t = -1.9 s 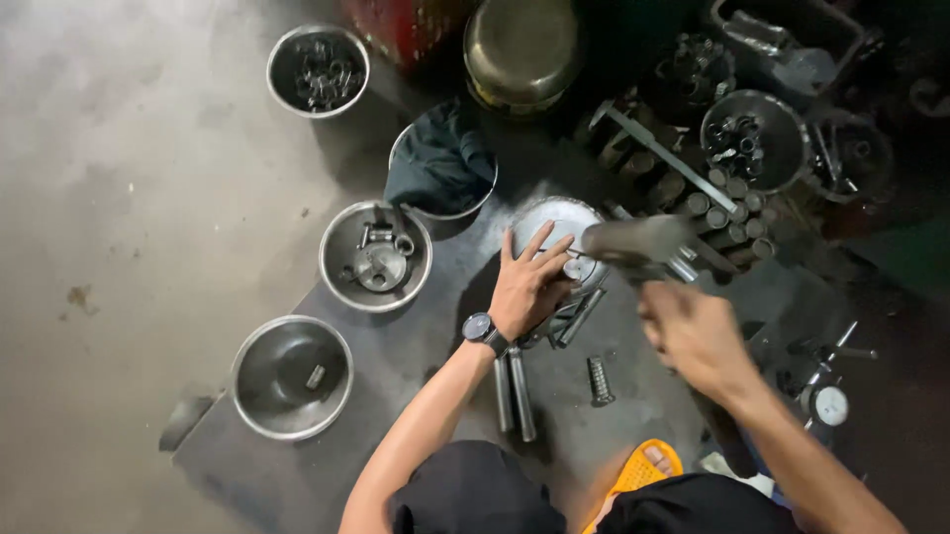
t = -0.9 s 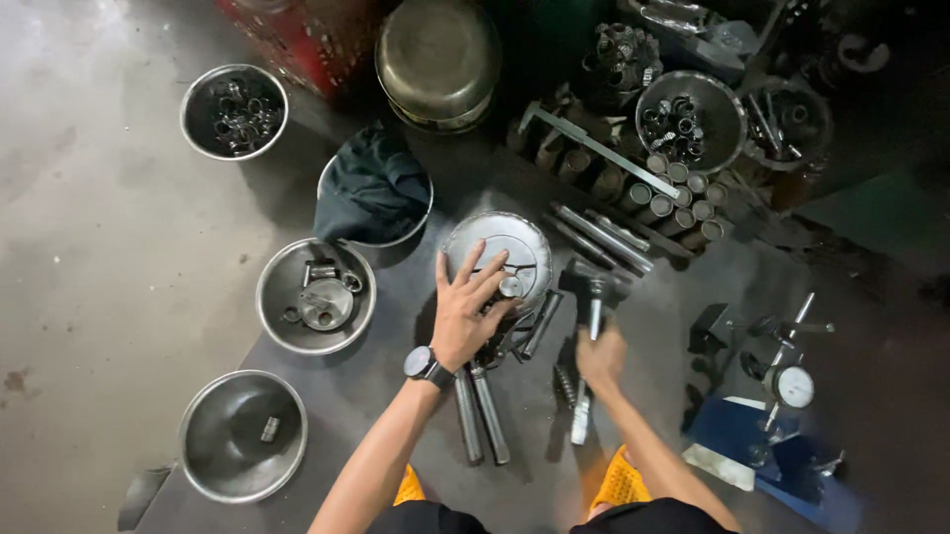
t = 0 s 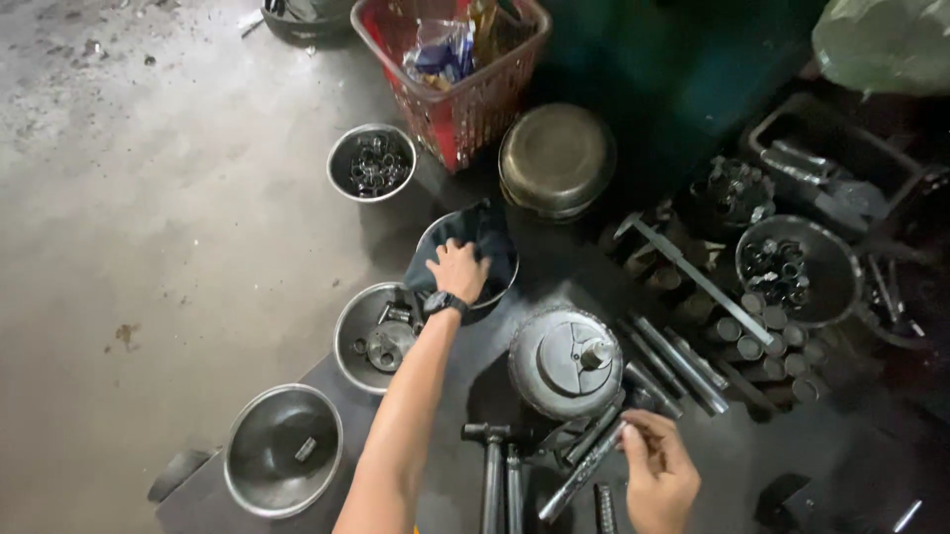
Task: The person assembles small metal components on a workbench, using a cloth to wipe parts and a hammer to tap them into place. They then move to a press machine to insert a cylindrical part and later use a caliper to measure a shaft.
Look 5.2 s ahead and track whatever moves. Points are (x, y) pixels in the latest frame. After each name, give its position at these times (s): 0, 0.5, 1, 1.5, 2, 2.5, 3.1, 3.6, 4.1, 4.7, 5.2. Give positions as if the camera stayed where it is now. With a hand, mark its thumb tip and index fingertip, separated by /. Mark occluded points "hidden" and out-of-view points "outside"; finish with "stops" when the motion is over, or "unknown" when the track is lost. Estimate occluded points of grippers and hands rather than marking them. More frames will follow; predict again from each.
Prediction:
dark teal cloth: (466, 249) (427, 250) (543, 430) (635, 445) (609, 404) (626, 455) (606, 458) (628, 437) (602, 430) (621, 440) (621, 464)
crankshaft half with crank pin: (576, 357) (576, 357) (576, 357) (576, 357) (589, 355) (599, 428) (553, 305) (563, 343) (573, 340) (577, 352) (577, 352)
small bearing ring: (359, 346) (359, 346) (359, 346) (359, 346) (359, 346) (359, 346) (359, 346) (359, 346) (359, 346) (338, 348) (376, 367)
left hand: (486, 262)/(472, 252) (396, 112)/(435, 126) (471, 268)/(493, 286) (540, 437)/(529, 439) (530, 423)/(534, 430) (578, 374)/(602, 398) (517, 292)/(541, 262) (561, 329)/(554, 306) (563, 344)/(550, 328) (339, 358)/(341, 342) (388, 369)/(389, 347)
right hand: (635, 431)/(635, 418) (643, 419)/(640, 400) (742, 499)/(698, 496) (715, 459)/(693, 438) (595, 349)/(626, 341) (627, 496)/(631, 450) (651, 413)/(635, 395) (680, 399)/(665, 397) (622, 404)/(616, 391) (641, 443)/(644, 433) (661, 475)/(677, 457)

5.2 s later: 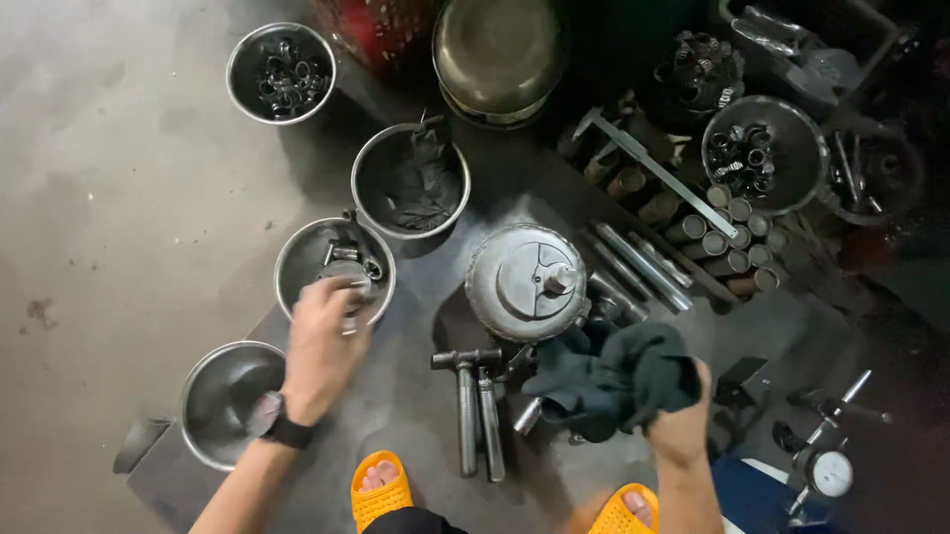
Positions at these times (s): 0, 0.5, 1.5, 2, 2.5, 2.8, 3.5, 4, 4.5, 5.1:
dark teal cloth: (613, 378) (616, 384) (631, 371) (631, 342) (616, 382) (588, 415) (657, 354) (600, 376) (541, 222) (432, 174)
steel connecting rod: (365, 249) (365, 249) (368, 251) (539, 313) (589, 378) (589, 373) (590, 362) (503, 329) (354, 318) (417, 294)
small bearing ring: (352, 314) (572, 275) (585, 281) stops
left hand: (363, 316)/(360, 292) (572, 291)/(580, 256) (355, 250)/(343, 240) (542, 342)/(535, 347) (586, 396)/(572, 384) (562, 367)/(570, 346) (577, 373)/(584, 384) (500, 350)/(507, 340) (350, 338)/(364, 322) (352, 321)/(426, 281)
right hand: (652, 384)/(667, 366) (648, 378)/(646, 383) (675, 352)/(657, 333) (626, 338)/(663, 286) (609, 358)/(609, 335) (595, 385)/(585, 341) (657, 328)/(647, 297) (611, 400)/(629, 376) (615, 236)/(599, 222) (478, 212)/(480, 168)

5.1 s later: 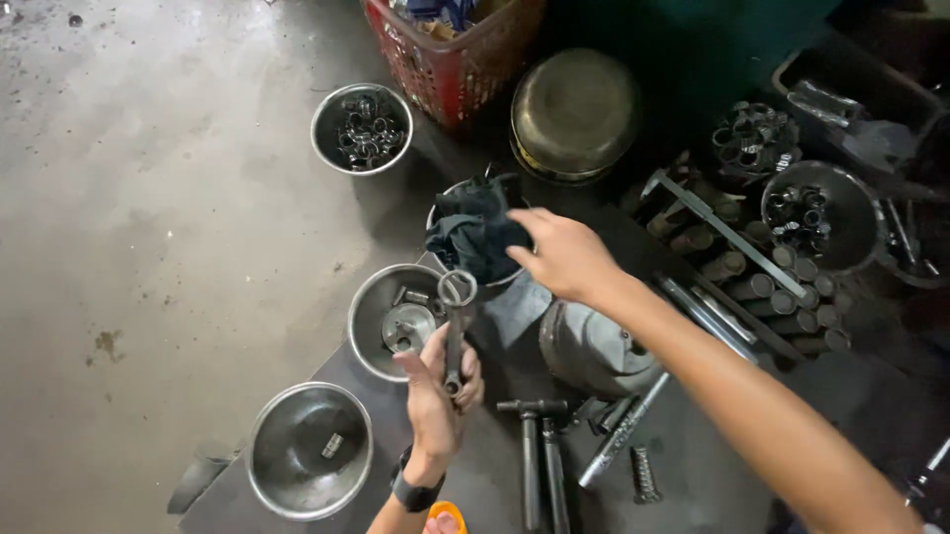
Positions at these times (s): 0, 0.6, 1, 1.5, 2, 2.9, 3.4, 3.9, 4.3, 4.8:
crankshaft half with crank pin: (616, 341) (616, 341) (600, 304) (596, 301) (591, 300) (591, 299) (690, 340) (716, 523) (728, 523) (743, 525)
steel connecting rod: (454, 329) (675, 288) (634, 319) (631, 314) (624, 316) (625, 313) (752, 333) (766, 413) (714, 394) (760, 402)
left hand: (395, 354)/(462, 317) (547, 340)/(548, 336) (621, 333)/(615, 269) (619, 330)/(617, 285) (613, 330)/(609, 286) (607, 322)/(606, 281) (636, 367)/(671, 349) (616, 480)/(654, 483) (729, 520)/(728, 465) (754, 533)/(732, 460)
right hand: (513, 254)/(515, 213) (661, 302)/(651, 301) (631, 324)/(625, 293) (631, 320)/(623, 288) (630, 326)/(618, 287) (633, 322)/(619, 287) (771, 338)/(773, 316) (922, 377)/(891, 366) outside/(787, 460) outside/(797, 465)

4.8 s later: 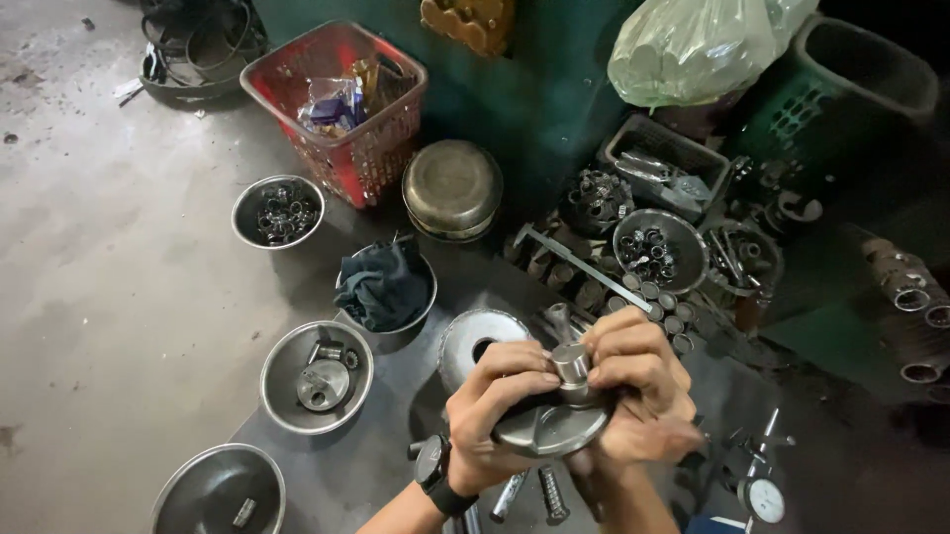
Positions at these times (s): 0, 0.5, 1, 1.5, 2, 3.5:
crankshaft half with crank pin: (552, 411) (513, 400) (440, 377) (453, 386) (422, 356) (443, 318)
steel connecting rod: (564, 329) (533, 344) (509, 355) (505, 398) (467, 376) hidden
left hand: (575, 431)/(551, 374) (451, 344)/(514, 345) (370, 357)/(425, 334) (406, 342)/(450, 341) (377, 318)/(418, 314) (427, 258)/(439, 315)
right hand: (714, 443)/(599, 375) (560, 295)/(508, 281) (558, 367)/(539, 335) (541, 459)/(500, 441) (461, 524)/(402, 496) (442, 408)/(421, 269)

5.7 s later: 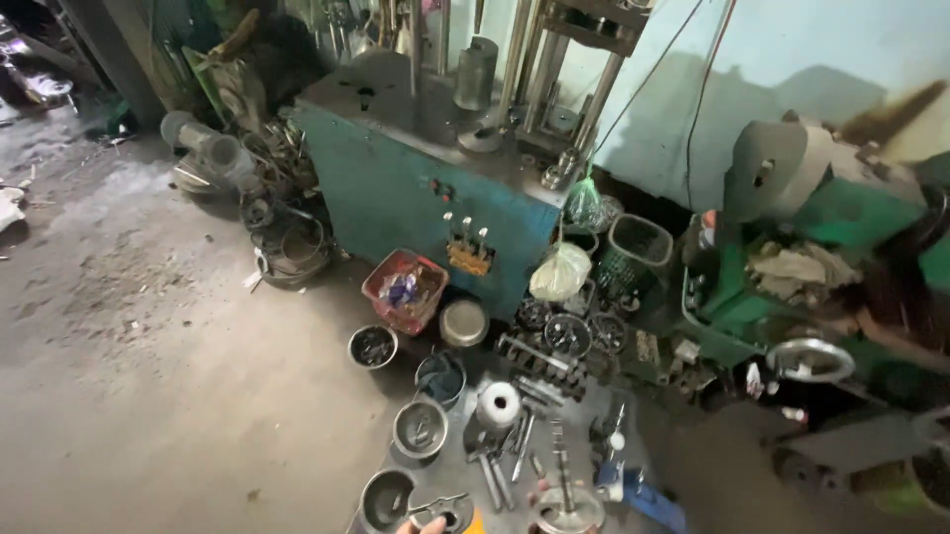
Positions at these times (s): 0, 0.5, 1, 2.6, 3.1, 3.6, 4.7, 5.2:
crankshaft half with crank pin: hidden hidden (401, 366) hidden hidden hidden (555, 69) (584, 44)
crankshaft half with pin hole: hidden outside (335, 316) hidden hidden hidden (560, 48) (586, 61)

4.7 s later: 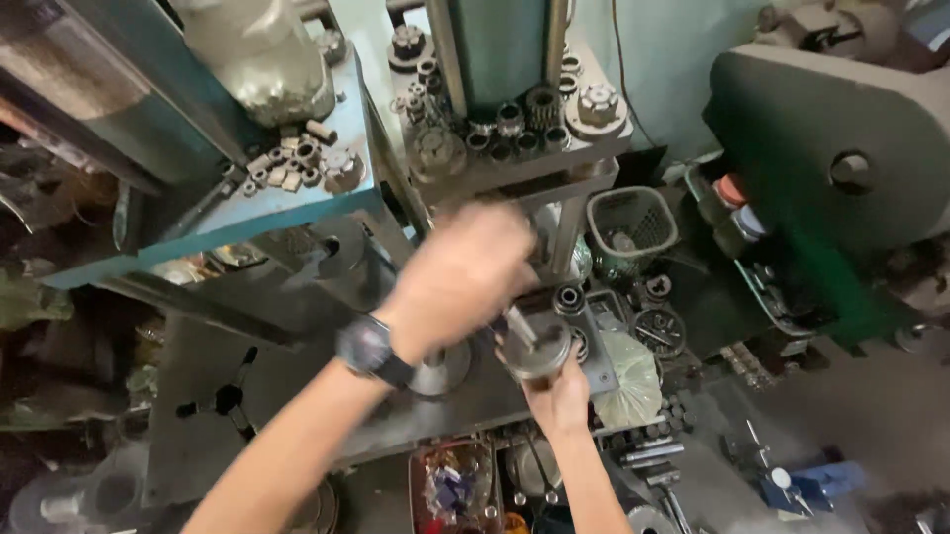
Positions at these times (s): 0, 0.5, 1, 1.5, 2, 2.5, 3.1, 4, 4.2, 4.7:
crankshaft half with crank pin: (537, 365) (521, 227) hidden hidden hidden hidden (465, 288) hidden hidden hidden
crankshaft half with pin hole: (533, 341) (520, 217) hidden hidden hidden hidden (467, 274) hidden hidden hidden
left hand: (509, 282)/(511, 247) (434, 208)/(406, 132) (430, 209)/(407, 144) (428, 207)/(404, 145) (426, 195)/(405, 143) (427, 192)/(408, 151) (464, 395)/(450, 374) (416, 462)/(413, 455) (427, 484)/(420, 475) (526, 526)/(516, 504)
right hand: (577, 343)/(544, 329) (561, 231)/(538, 211) (545, 192)/(528, 185) (510, 205)/(496, 197) (514, 232)/(513, 219) (499, 237)/(498, 226) (527, 459)/(525, 448) (528, 474)/(525, 461) (527, 473)/(526, 460) (523, 460)/(524, 452)

